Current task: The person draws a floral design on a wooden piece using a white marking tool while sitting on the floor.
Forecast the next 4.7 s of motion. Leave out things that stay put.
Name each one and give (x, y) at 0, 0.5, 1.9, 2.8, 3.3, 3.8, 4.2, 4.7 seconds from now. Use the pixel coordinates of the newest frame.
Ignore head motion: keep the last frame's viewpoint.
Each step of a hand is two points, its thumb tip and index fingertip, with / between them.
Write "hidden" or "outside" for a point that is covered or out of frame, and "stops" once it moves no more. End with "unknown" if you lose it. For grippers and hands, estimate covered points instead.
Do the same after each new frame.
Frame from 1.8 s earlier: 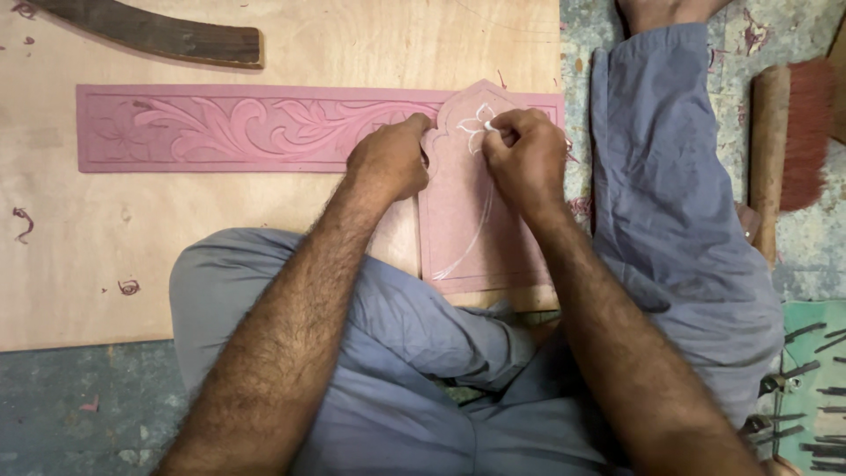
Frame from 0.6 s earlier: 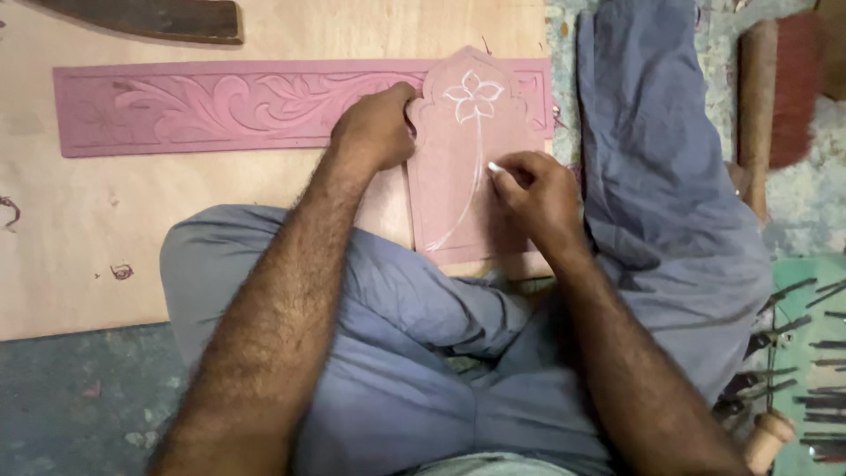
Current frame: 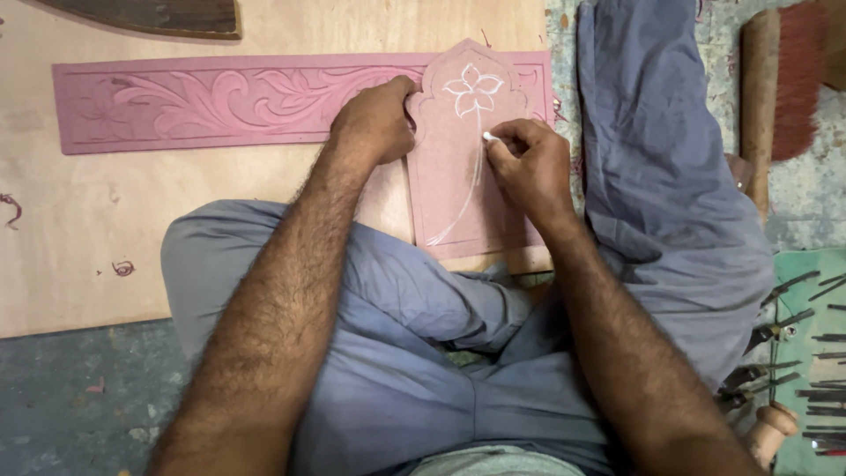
white chalk stick: (488, 136) (485, 111) (480, 158) (479, 176) (472, 227) (464, 227) (491, 140) (487, 139)
right hand: (492, 140)/(496, 133) (489, 118)/(492, 109) (480, 164)/(490, 155) (479, 181)/(487, 170) (472, 229)/(487, 189) (468, 230)/(475, 188) (491, 145)/(495, 140) (488, 144)/(492, 135)

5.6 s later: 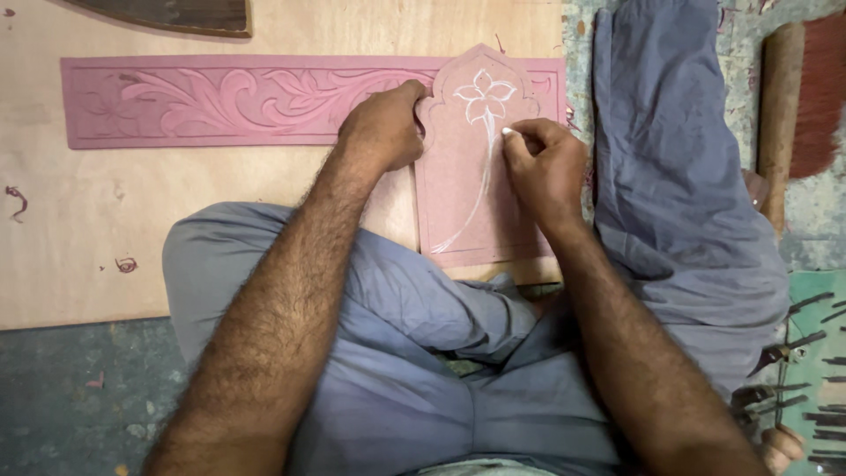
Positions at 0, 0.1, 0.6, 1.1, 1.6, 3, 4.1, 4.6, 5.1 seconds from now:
white chalk stick: (508, 132) (512, 132) (522, 141) (502, 140) (490, 174) (465, 137) (472, 131) (466, 139) (484, 166)
right hand: (510, 133)/(514, 128) (515, 132)/(520, 129) (522, 142)/(527, 147) (503, 146)/(510, 142) (491, 182)/(499, 168) (465, 143)/(470, 134) (472, 141)/(479, 134) (468, 147)/(474, 137) (484, 175)/(494, 168)

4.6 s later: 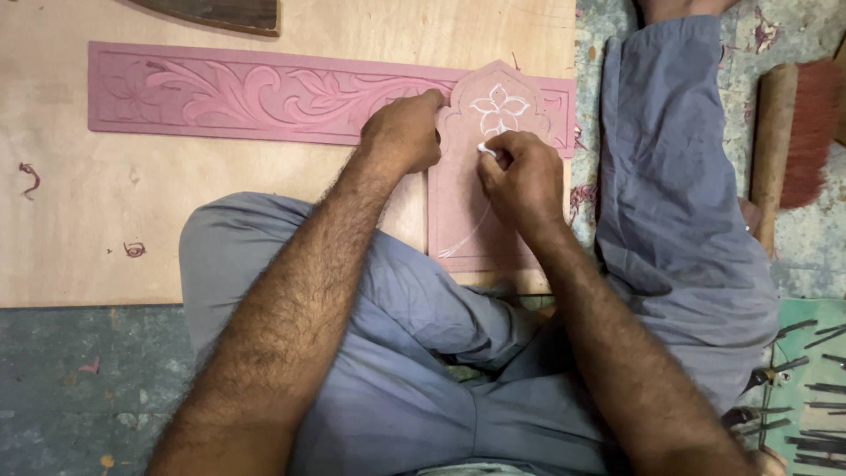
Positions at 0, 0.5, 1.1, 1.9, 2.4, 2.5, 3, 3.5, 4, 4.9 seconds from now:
white chalk stick: (484, 148) (499, 176) (506, 182) (500, 191) (505, 171) (500, 186) (494, 200) (488, 231) (481, 246) (560, 219)
right hand: (486, 156)/(491, 147) (499, 184)/(508, 178) (504, 187)/(513, 186) (504, 199)/(511, 188) (507, 179)/(513, 172) (501, 193)/(509, 188) (493, 206)/(504, 201) (489, 235)/(501, 200) (487, 253)/(490, 214) (560, 221)/(561, 220)

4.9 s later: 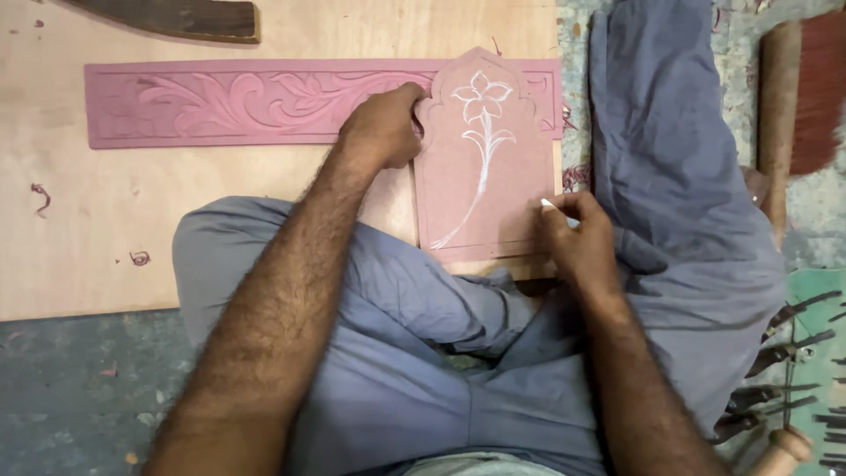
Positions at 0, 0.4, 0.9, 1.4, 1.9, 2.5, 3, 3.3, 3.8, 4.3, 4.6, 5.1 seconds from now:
white chalk stick: (549, 205) (550, 197) (554, 198) (508, 186) (472, 205) (476, 177) (466, 170) (480, 121) (469, 121) (478, 146) (478, 117) (483, 151)
left hand: (410, 133)/(421, 97) (408, 138)/(421, 95) (406, 127)/(414, 102) (407, 133)/(414, 106) (405, 137)/(409, 101) (400, 138)/(405, 104) (400, 139)/(408, 100) (399, 140)/(406, 103) (397, 144)/(405, 104) (400, 139)/(409, 100) stops
right hand: (548, 207)/(550, 206) (546, 196)/(549, 196) (555, 198)/(556, 197) (511, 190)/(515, 174) (474, 209)/(487, 167) (479, 180)/(481, 156) (464, 174)/(481, 134) (482, 124)/(485, 116) (469, 125)/(474, 118) (481, 151)/(489, 146) (481, 122)/(485, 119) (482, 156)/(490, 149)

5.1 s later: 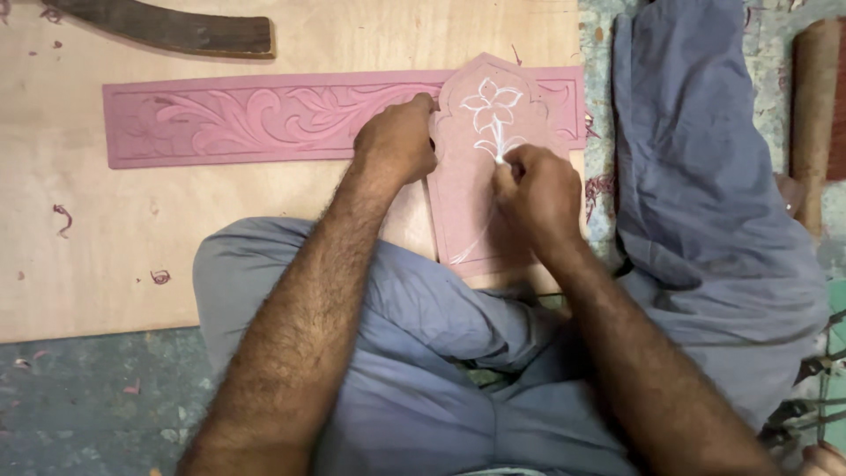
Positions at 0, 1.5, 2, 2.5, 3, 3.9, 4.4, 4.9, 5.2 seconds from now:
white chalk stick: (501, 161) (501, 161) (496, 144) (476, 149) (496, 183) (497, 170) (502, 184) (505, 183) (492, 166)
right hand: (500, 168)/(508, 159) (503, 168)/(508, 160) (499, 151)/(505, 140) (479, 157)/(480, 144) (498, 192)/(505, 180) (497, 178)/(505, 166) (506, 190)/(508, 174) (506, 186)/(510, 175) (495, 173)/(502, 165)

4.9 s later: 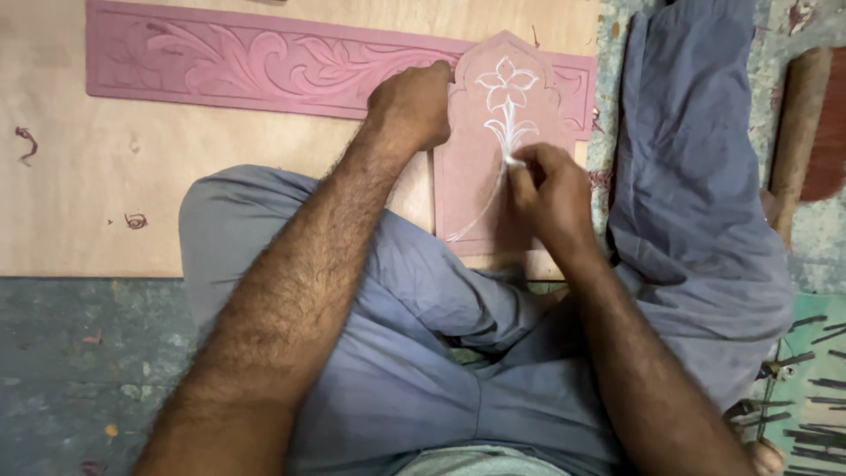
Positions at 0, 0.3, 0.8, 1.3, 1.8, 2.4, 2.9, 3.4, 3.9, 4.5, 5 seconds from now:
white chalk stick: (514, 161) (503, 144) (495, 186) (496, 224) (497, 144) (485, 134) (514, 102) (500, 95) (512, 107) (499, 85) (507, 89)
left hand: (430, 117)/(440, 80) (430, 118)/(438, 80) (428, 118)/(438, 80) (417, 104)/(428, 62) (407, 110)/(405, 65) (419, 117)/(415, 77) (417, 105)/(416, 82) (415, 123)/(415, 83) (407, 122)/(413, 84) stops
right hand: (516, 164)/(520, 154) (506, 150)/(512, 144) (497, 191)/(503, 186) (498, 230)/(501, 221) (499, 152)/(499, 128) (487, 148)/(485, 120) (515, 105)/(518, 97) (502, 100)/(505, 93) (515, 111)/(517, 105) (502, 92)/(503, 81) (511, 96)/(511, 88)

